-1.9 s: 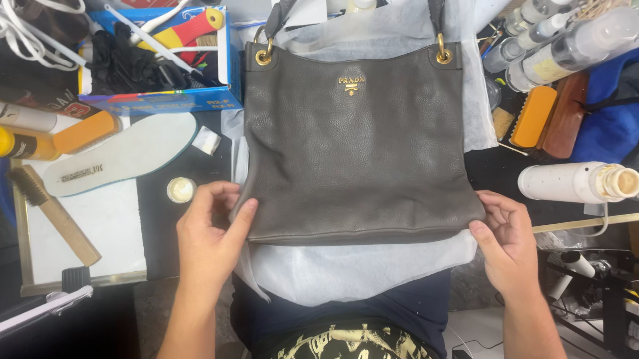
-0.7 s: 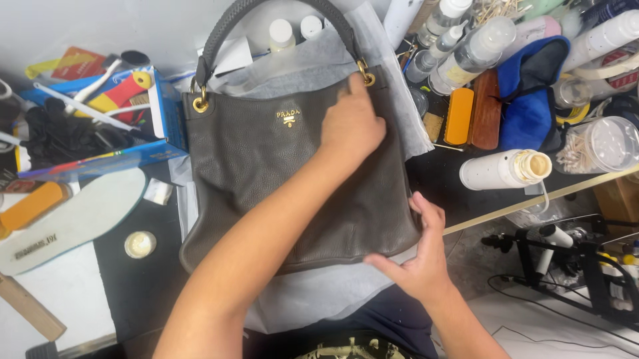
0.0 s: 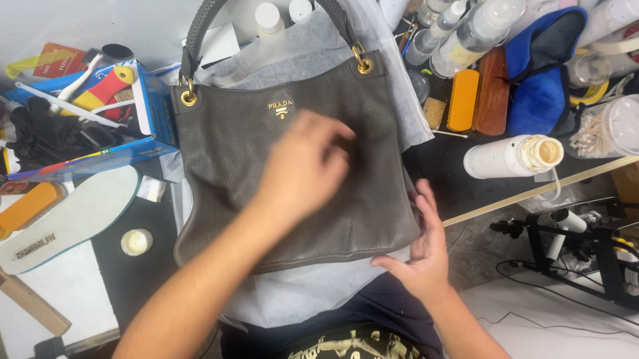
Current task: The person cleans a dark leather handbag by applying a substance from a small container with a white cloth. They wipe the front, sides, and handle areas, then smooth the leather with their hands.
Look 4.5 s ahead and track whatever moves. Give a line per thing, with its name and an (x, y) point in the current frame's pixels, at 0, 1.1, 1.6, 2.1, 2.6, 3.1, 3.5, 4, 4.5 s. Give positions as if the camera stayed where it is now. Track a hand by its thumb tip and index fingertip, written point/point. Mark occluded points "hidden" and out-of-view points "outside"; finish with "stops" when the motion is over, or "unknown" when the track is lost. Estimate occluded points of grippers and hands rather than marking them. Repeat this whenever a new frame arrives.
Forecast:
dark grey leather handbag: (295, 175) (325, 171) (330, 156) (416, 156) (391, 199) (396, 207) (368, 199) (352, 185) (355, 183)
left hand: (335, 155)/(345, 137) (339, 49)/(342, 34) (315, 16)/(329, 9) unknown
right hand: (372, 265)/(419, 197) (408, 226)/(434, 205) (422, 224)/(399, 206) (553, 150)/(544, 120) (529, 192)/(539, 169) (526, 165)/(552, 146) (492, 182)/(526, 160) (465, 187)/(479, 141) (441, 228)/(476, 210)

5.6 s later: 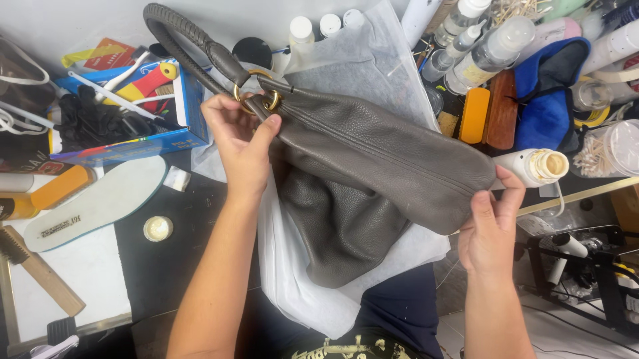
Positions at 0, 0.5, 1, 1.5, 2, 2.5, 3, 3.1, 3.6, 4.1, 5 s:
dark grey leather handbag: (364, 172) (360, 184) (344, 178) (351, 172) (344, 181) (336, 169) (346, 170) (350, 170) (357, 183) (351, 180) (358, 181)
left hand: (276, 118)/(242, 104) (283, 140)/(238, 97) (281, 136)/(244, 119) (273, 156)/(238, 117) (290, 121)/(276, 98) (265, 113)/(261, 108) (260, 113)/(256, 110) (260, 114)/(256, 110) (261, 117)/(261, 113) (242, 118)/(239, 110) (268, 169)/(271, 123)
right hand: (470, 192)/(497, 167) (414, 172)/(424, 110) (283, 88)/(280, 82) (309, 82)/(298, 89) (307, 92)/(300, 78) (388, 210)/(419, 133) (415, 208)/(446, 176) (423, 206)/(459, 174) (432, 216)/(434, 218) (457, 185)/(485, 135) (450, 189)/(491, 139)

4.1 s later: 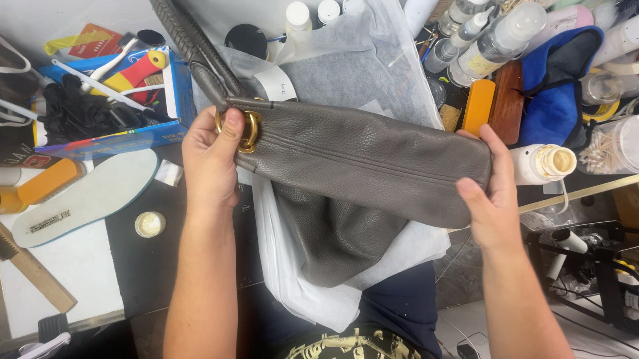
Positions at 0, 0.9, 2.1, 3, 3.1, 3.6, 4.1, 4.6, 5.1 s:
dark grey leather handbag: (349, 177) (357, 179) (304, 175) (294, 171) (292, 171) (290, 174) (286, 174) (299, 196) (329, 183)
small white sponge pad: (169, 173) (169, 173) hidden (113, 236) (117, 236) (122, 232) (98, 229) (278, 144) (363, 140)
left hand: (235, 112)/(232, 103) (262, 166)/(266, 118) (255, 170)/(237, 122) (254, 170)/(237, 123) (252, 170)/(234, 123) (251, 171)/(233, 124) (248, 173)/(228, 125) (253, 183)/(241, 125) (255, 185)/(245, 123)
right hand: (459, 184)/(488, 132) (450, 188)/(494, 136) (162, 192)/(150, 187) (128, 235)/(112, 232) (133, 235)/(119, 231) (134, 233)/(123, 226) (112, 232)/(91, 219) (285, 151)/(279, 137) (366, 153)/(358, 134)

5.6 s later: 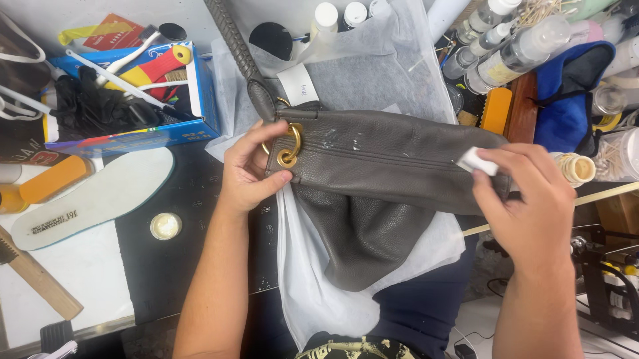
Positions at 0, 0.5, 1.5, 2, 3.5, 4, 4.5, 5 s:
dark grey leather handbag: (377, 182) (380, 181) (369, 182) (377, 171) (352, 177) (380, 177) (381, 180) (371, 183)
small white sponge pad: (477, 163) (495, 166) (369, 138) (308, 201) (169, 205) (164, 208) stops
open white plastic bottle: (567, 168) (567, 168) (567, 168) (567, 168) (567, 168) (567, 168) (550, 173) (407, 249)
left hand: (291, 176)/(286, 127) (292, 177)/(290, 121) (284, 181)/(284, 121) (280, 178)/(278, 122) (275, 173)/(272, 128) (290, 172)/(288, 125) (293, 169)/(286, 121) (311, 170)/(310, 129)
right hand: (482, 170)/(487, 152) (497, 175)/(507, 157) (378, 149)/(373, 130) (326, 207)/(322, 181) (176, 199)/(169, 191) (273, 258)/(257, 244) (526, 180)/(581, 171) (377, 260)/(414, 212)

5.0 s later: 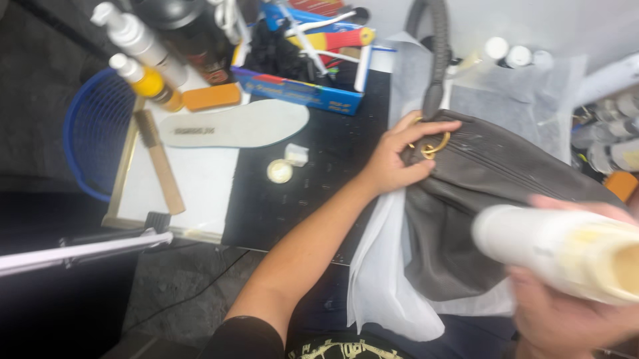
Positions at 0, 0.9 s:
dark grey leather handbag: (489, 194) (467, 167)
open white plastic bottle: (559, 249) (271, 129)
left hand: (428, 165)/(449, 128) (410, 146)/(419, 109)
right hand: (508, 255)/(566, 223) (289, 143)/(253, 124)

